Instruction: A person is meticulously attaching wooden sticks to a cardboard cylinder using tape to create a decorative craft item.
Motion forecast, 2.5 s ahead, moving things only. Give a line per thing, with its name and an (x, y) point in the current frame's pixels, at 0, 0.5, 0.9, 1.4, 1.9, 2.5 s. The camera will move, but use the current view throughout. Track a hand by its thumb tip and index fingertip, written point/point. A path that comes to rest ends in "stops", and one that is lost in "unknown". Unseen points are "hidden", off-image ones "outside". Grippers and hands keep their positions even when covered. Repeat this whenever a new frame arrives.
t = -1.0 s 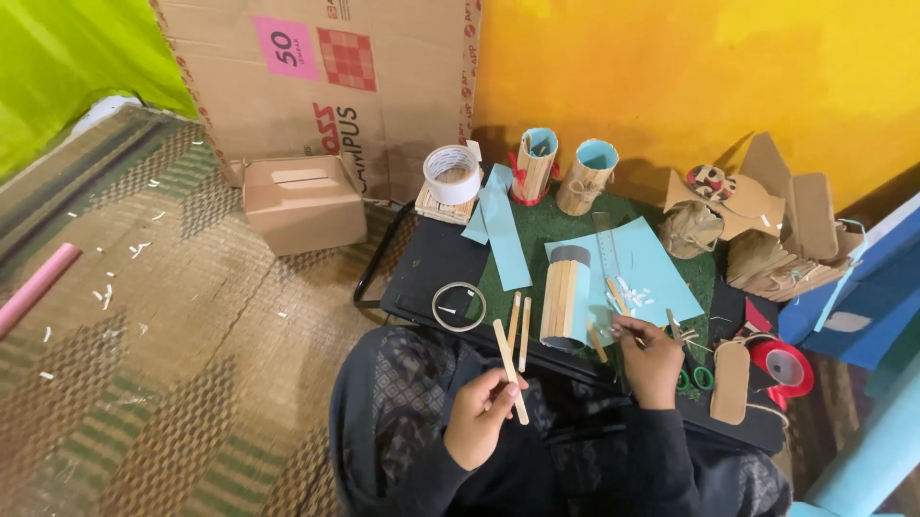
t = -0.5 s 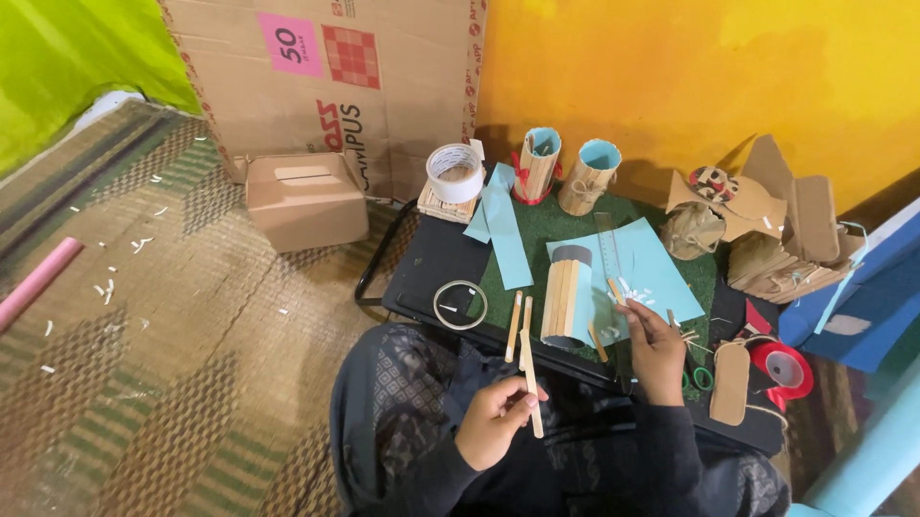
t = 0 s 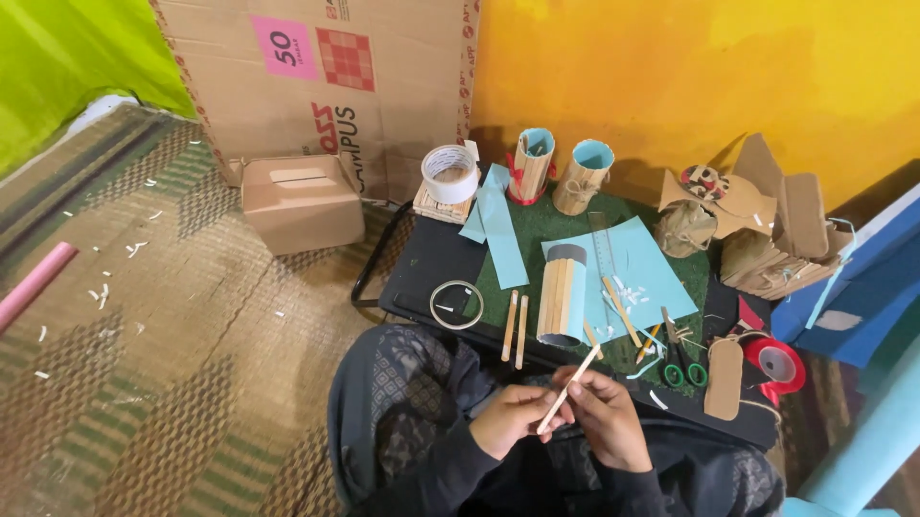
wooden craft stick: (569, 389) (592, 342) (601, 304) (585, 312) (571, 302) (569, 300)
left hand: (553, 397)/(566, 418) (553, 298)/(536, 284) (583, 309)/(556, 283) (564, 281)/(557, 270) (563, 288)/(560, 279) (561, 287)/(558, 278)
right hand: (575, 384)/(558, 380) (597, 344)/(595, 335) (607, 305)/(610, 299) (589, 310)/(595, 303) (582, 307)/(589, 302) (578, 304)/(582, 300)

